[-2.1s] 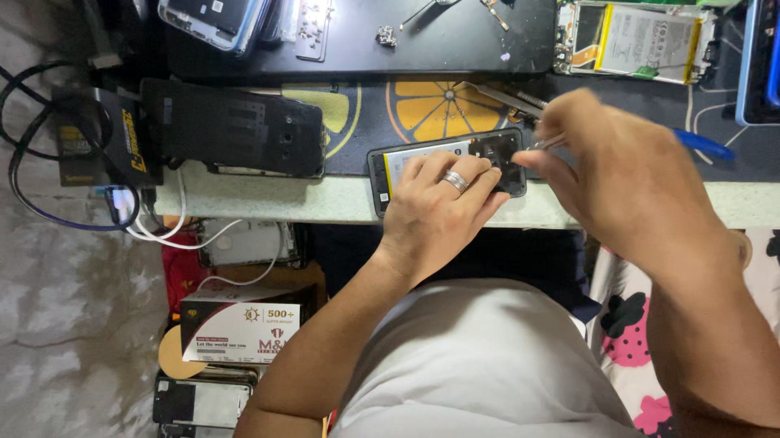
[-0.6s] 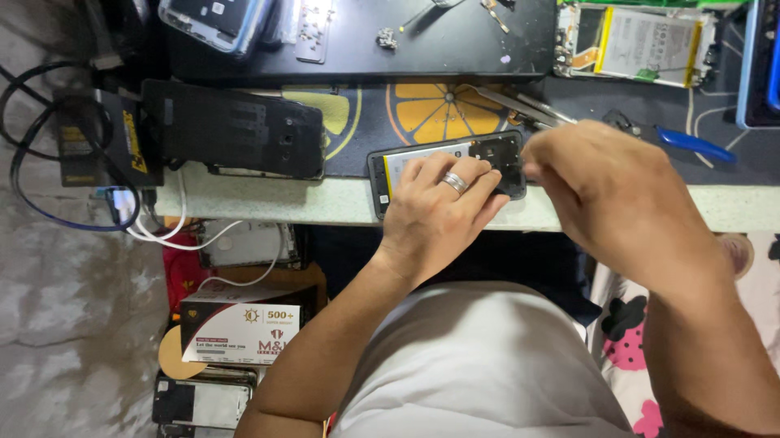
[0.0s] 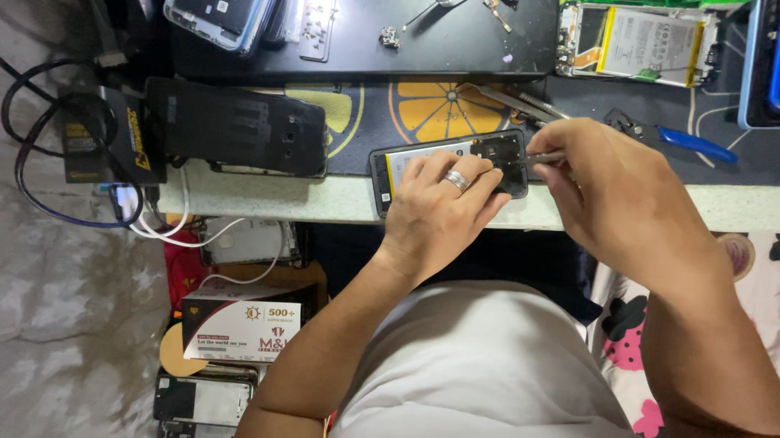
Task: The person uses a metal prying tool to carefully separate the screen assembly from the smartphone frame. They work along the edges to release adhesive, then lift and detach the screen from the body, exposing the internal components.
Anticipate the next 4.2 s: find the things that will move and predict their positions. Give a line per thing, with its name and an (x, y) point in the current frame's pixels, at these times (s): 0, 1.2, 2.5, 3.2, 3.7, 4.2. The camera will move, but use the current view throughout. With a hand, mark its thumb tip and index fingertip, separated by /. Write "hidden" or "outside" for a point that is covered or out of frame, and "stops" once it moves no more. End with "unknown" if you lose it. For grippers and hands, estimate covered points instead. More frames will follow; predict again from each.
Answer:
silver precision screwdriver with red cap: (558, 156) (587, 152) (568, 145) stops
left hand: (504, 197)/(497, 175) (452, 117)/(443, 122) (501, 205)/(499, 171) stops
right hand: (532, 175)/(544, 143) (550, 161)/(572, 138) (531, 150)/(553, 132) (529, 141)/(557, 130) (538, 155)/(551, 138) (532, 145)/(561, 125)

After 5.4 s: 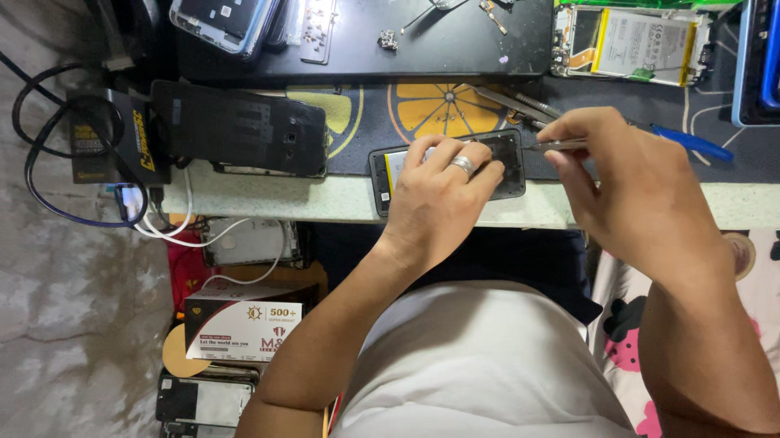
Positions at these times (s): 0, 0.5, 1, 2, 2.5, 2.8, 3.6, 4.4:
silver precision screwdriver with red cap: (581, 144) (585, 141) (585, 139) (572, 122) (565, 114) (571, 113) (579, 129) (597, 142)
left hand: (485, 182)/(496, 168) (463, 135)/(457, 135) (447, 116)/(441, 113) (492, 205)/(480, 174) (494, 203)/(482, 175) (495, 205)/(482, 176) (482, 186)/(482, 171) (507, 160)/(500, 145)
right hand: (545, 155)/(558, 123) (553, 154)/(573, 131) (546, 146)/(565, 122) (532, 119)/(559, 109) (528, 135)/(552, 107) (532, 127)/(568, 97) (537, 141)/(561, 107) (565, 149)/(599, 129)

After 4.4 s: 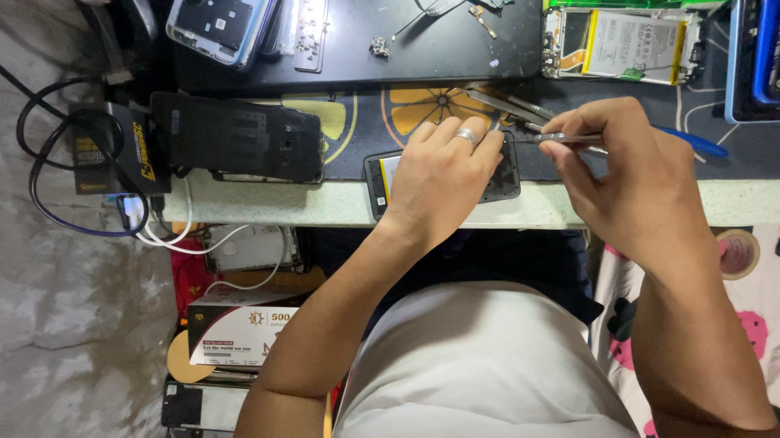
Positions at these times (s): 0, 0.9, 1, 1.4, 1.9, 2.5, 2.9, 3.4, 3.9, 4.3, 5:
silver precision screwdriver with red cap: (583, 139) (578, 144) (578, 144) (575, 141) (554, 128) (537, 113) (526, 109) (529, 109) (525, 112) (522, 118) (530, 123)
left hand: (497, 160)/(490, 145) (500, 143)/(496, 129) (503, 142)/(499, 126) (436, 109)/(433, 109) (489, 197)/(481, 166) (489, 208)/(481, 175) (489, 209)/(484, 174) (489, 208)/(481, 175) (488, 207)/(481, 171) (488, 208)/(484, 170) (488, 201)/(476, 165)
right hand: (553, 147)/(584, 126) (540, 152)/(566, 126) (540, 152)/(566, 126) (536, 151)/(560, 127) (526, 139)/(554, 116) (505, 131)/(535, 101) (502, 111)/(530, 100) (499, 131)/(525, 98) (507, 134)/(526, 104) (509, 133)/(516, 108) (508, 138)/(522, 105)

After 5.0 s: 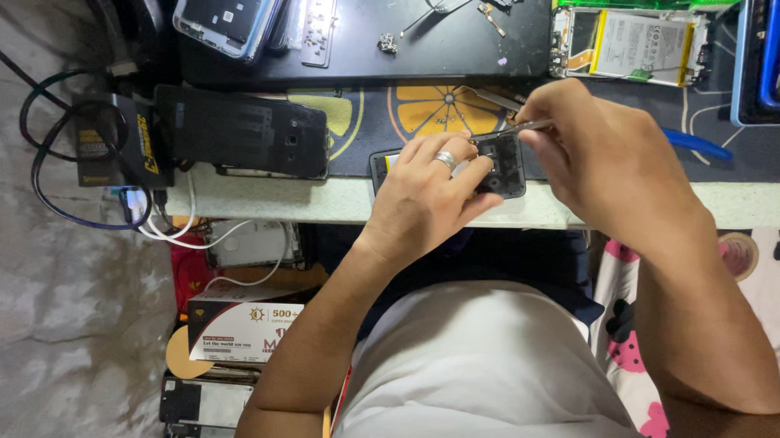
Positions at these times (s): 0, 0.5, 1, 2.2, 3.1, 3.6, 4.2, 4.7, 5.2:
silver precision screwdriver with red cap: (541, 124) (538, 138) (529, 135) (503, 112) (504, 125) (505, 122) (510, 125) (538, 135) (635, 146)
left hand: (496, 202)/(485, 166) (472, 145)/(463, 144) (451, 119)/(444, 106) (473, 214)/(455, 169) (477, 212)/(456, 168) (476, 211)/(458, 165) (469, 184)/(453, 169) (461, 140)/(460, 138) (449, 105)/(441, 103)
right hand: (519, 139)/(535, 106) (511, 143)/(538, 115) (501, 145)/(522, 122) (477, 129)/(504, 96) (487, 138)/(503, 119) (495, 133)/(503, 113) (496, 136)/(501, 113) (510, 140)/(541, 124) (615, 144)/(657, 139)

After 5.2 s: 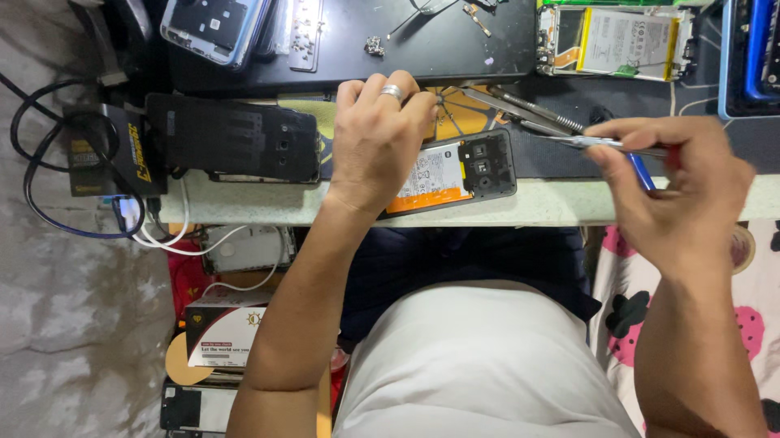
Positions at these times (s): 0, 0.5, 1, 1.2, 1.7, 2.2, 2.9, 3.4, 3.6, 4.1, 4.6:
black smartphone with exposed battery: (439, 175) (440, 172) (442, 174) (451, 178) (501, 167) (487, 184) (499, 163) (511, 167) (525, 169) (525, 187) (516, 185)
silver precision screwdriver with red cap: (609, 145) (636, 116) (602, 127) (601, 134) stops
left hand: (435, 108)/(427, 107) (431, 216)/(412, 155) (435, 220)/(425, 139) (441, 215)/(435, 143) (478, 212)/(457, 148) (449, 201)/(476, 176) (508, 191)/(483, 159) (514, 197)/(496, 165) (495, 198)/(491, 173) (506, 202)/(509, 169) (491, 197)/(491, 172)
right hand: (599, 142)/(638, 137) (639, 122)/(649, 120) (606, 144)/(610, 138) (583, 160)/(588, 153) (539, 177)/(552, 134) (524, 168)/(541, 99) (499, 253)/(512, 186) (513, 257)/(524, 191) (541, 224)/(563, 156) (538, 191)/(519, 170) (515, 202)/(527, 182)

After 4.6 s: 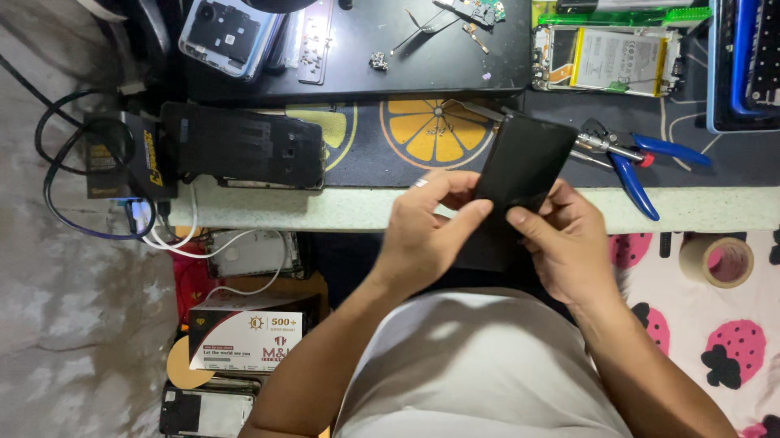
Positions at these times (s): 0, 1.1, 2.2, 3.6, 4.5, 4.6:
black smartphone with exposed battery: (514, 192) (449, 186) (445, 194) stops
left hand: (489, 203)/(489, 178) (446, 188)/(462, 171) (443, 193)/(458, 182) stops
right hand: (514, 209)/(525, 189) outside (639, 9)/(676, 4) outside outside outside

